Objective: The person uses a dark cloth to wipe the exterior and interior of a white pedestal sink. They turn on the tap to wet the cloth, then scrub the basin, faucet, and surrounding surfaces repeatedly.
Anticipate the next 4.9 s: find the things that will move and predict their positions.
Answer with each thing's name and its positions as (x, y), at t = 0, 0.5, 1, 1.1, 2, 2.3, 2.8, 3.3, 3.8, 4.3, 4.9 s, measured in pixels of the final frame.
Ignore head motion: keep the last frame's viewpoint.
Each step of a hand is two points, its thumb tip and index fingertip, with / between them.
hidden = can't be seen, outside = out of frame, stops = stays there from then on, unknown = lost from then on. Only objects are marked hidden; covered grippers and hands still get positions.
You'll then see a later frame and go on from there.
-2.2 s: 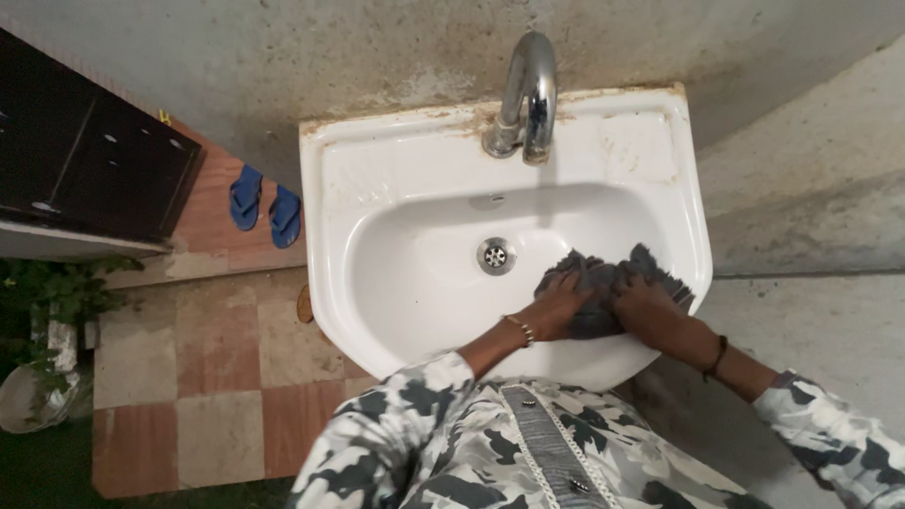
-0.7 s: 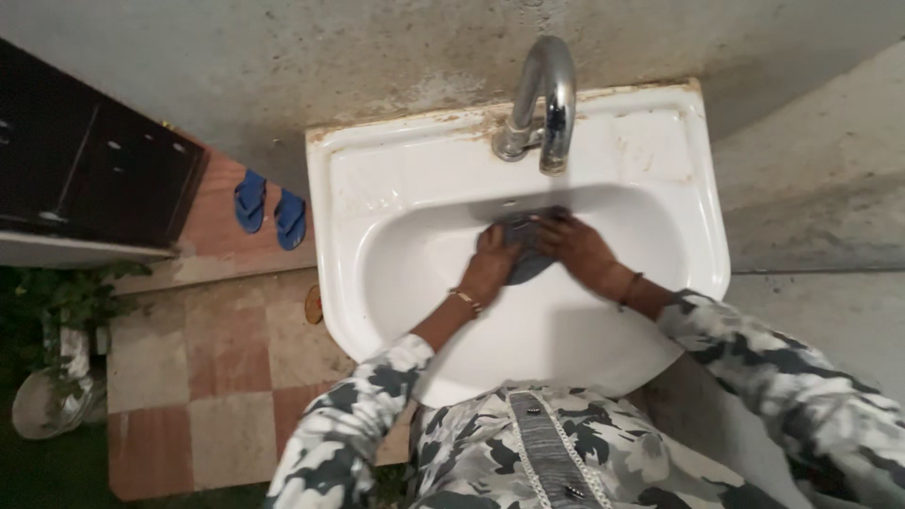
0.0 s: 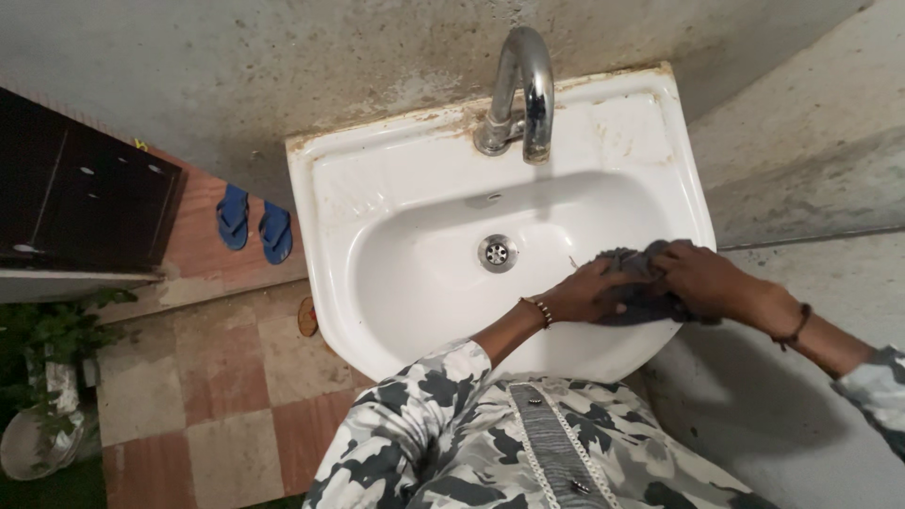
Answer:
dark gray cloth: (641, 286) (542, 344) (396, 301) (380, 276) (359, 197) (377, 267) (485, 324) (405, 252) (546, 229) (639, 249) (595, 324)
left hand: (620, 311)/(645, 278) (522, 377)/(542, 349) (372, 300)/(377, 297) (364, 284)/(371, 277) (337, 213)/(351, 192) (354, 302)/(368, 279) (464, 357)/(472, 340) (402, 277)/(402, 242) (547, 260)/(541, 222) (624, 274)/(634, 234) (572, 350)/(589, 324)
right hand: (678, 305)/(663, 291) (567, 374)/(548, 358) (416, 347)/(399, 319) (403, 332)/(390, 301) (412, 228)/(363, 207) (428, 298)/(393, 286) (519, 342)/(487, 340) (432, 297)/(426, 277) (581, 234)/(554, 211) (678, 251)/(641, 221) (622, 349)/(604, 306)

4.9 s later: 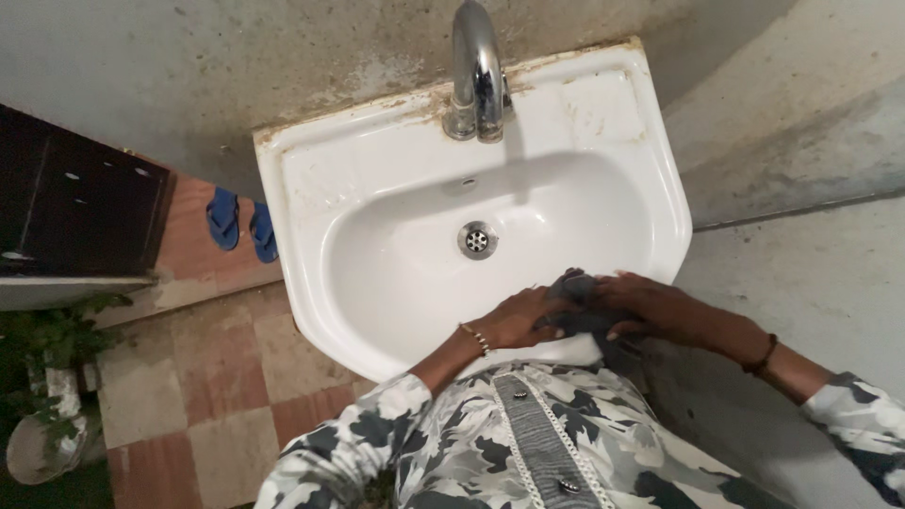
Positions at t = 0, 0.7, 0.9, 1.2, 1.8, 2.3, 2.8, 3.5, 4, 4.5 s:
dark gray cloth: (581, 310) (459, 334) (413, 316) (411, 248) (509, 225) (564, 255) (469, 321) (465, 232) (561, 242) (476, 237)
left hand: (560, 337)/(576, 311) (439, 365)/(452, 346) (382, 335)/(391, 319) (403, 262)/(407, 245) (505, 246)/(503, 215) (550, 284)/(568, 248) (454, 336)/(465, 327) (484, 261)/(475, 226) (532, 260)/(564, 241) (437, 250)/(448, 238)
right hand: (609, 333)/(589, 291) (491, 364)/(468, 343) (435, 345)/(422, 321) (448, 273)/(429, 255) (539, 229)/(514, 212) (598, 272)/(576, 248) (495, 344)/(468, 325) (505, 229)/(484, 217) (571, 273)/(575, 248) (464, 263)/(475, 244)

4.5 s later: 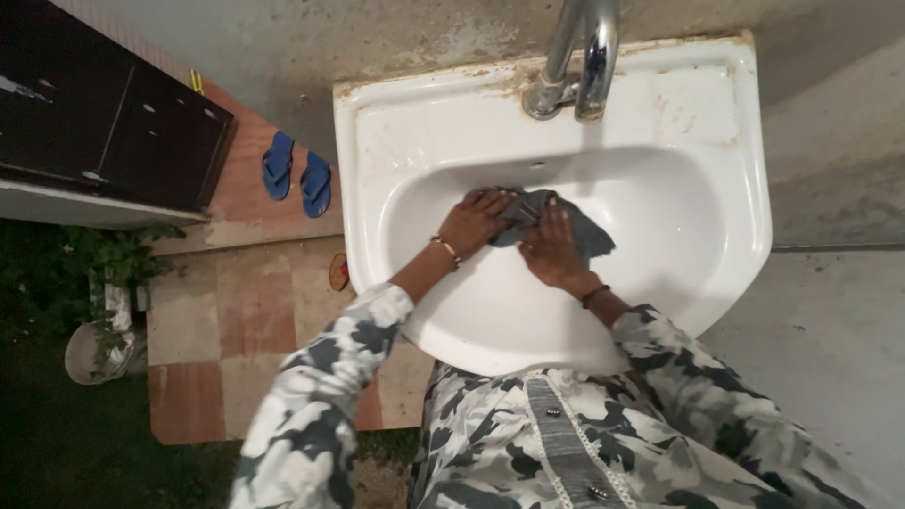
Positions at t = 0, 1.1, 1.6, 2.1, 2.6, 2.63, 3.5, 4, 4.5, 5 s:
dark gray cloth: (537, 221) (616, 276) (611, 161) (530, 137) (414, 139) (413, 138) (502, 127) (433, 144) (424, 167) (494, 145)
left hand: (497, 227)/(509, 217) (585, 314)/(594, 291) (571, 193)/(587, 149) (521, 165)/(511, 129) (391, 152)/(377, 122) (390, 151)/(375, 121) (498, 145)/(492, 104) (413, 158)/(403, 120) (412, 192)/(391, 154) (488, 182)/(478, 130)
right hand: (519, 246)/(532, 228) (611, 293)/(599, 288) (644, 185)/(633, 140) (570, 178)/(529, 148) (428, 176)/(396, 133) (427, 175)/(394, 132) (528, 176)/(508, 115) (436, 192)/(420, 134) (440, 204)/(407, 161) (526, 181)/(495, 135)

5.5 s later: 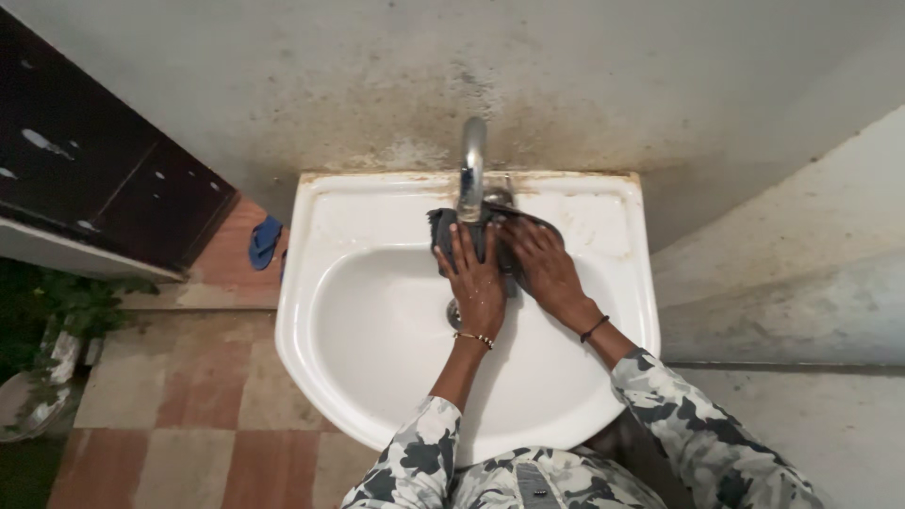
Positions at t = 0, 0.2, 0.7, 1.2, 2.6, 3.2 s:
dark gray cloth: (493, 240) (530, 243) (580, 224) (600, 256) (395, 384) (393, 313)
left hand: (488, 266)/(486, 225) (533, 260)/(528, 220) (592, 242)/(591, 200) (612, 272)/(619, 235) (410, 406)/(410, 388) (405, 333)/(399, 301)
right hand: (519, 262)/(502, 224) (557, 261)/(540, 220) (591, 257)/(597, 215) (602, 293)/(621, 247) (398, 420)/(395, 393) (405, 346)/(407, 310)

